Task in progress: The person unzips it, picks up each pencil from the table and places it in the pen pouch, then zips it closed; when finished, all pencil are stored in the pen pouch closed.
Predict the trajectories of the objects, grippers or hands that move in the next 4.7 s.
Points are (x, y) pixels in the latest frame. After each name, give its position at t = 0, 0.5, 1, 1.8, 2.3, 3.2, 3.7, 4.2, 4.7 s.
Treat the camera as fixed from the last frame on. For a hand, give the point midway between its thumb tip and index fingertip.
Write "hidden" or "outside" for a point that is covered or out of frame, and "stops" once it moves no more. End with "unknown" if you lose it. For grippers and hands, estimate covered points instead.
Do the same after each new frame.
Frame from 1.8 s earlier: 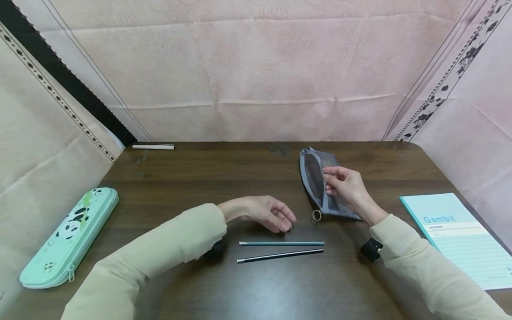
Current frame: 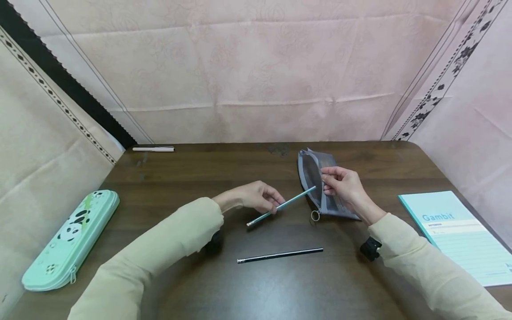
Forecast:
teal pencil: (282, 206) (304, 184) (314, 184) hidden hidden hidden hidden hidden hidden
black pencil: (281, 255) (281, 255) (281, 255) (281, 255) (281, 255) (271, 227) (302, 184) (312, 184) hidden
left hand: (278, 208) (304, 182) (313, 179) (290, 230) (280, 253) (271, 227) (302, 180) (311, 180) (298, 172)

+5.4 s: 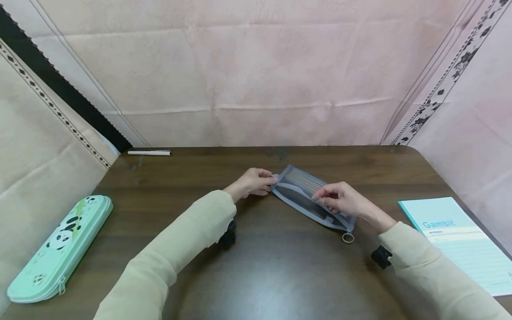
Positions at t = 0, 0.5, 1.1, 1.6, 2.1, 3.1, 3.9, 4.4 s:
gray mesh pen pouch: (312, 197) (307, 202) (286, 193) (282, 188) (281, 186) (280, 187) (280, 186) (286, 183)
left hand: (273, 177) (267, 187) (244, 189) (239, 186) (246, 178) (319, 217) (306, 206) (262, 199)
right hand: (315, 201) (325, 202) (325, 196) (317, 191) (316, 190) (316, 191) (317, 189) (321, 186)

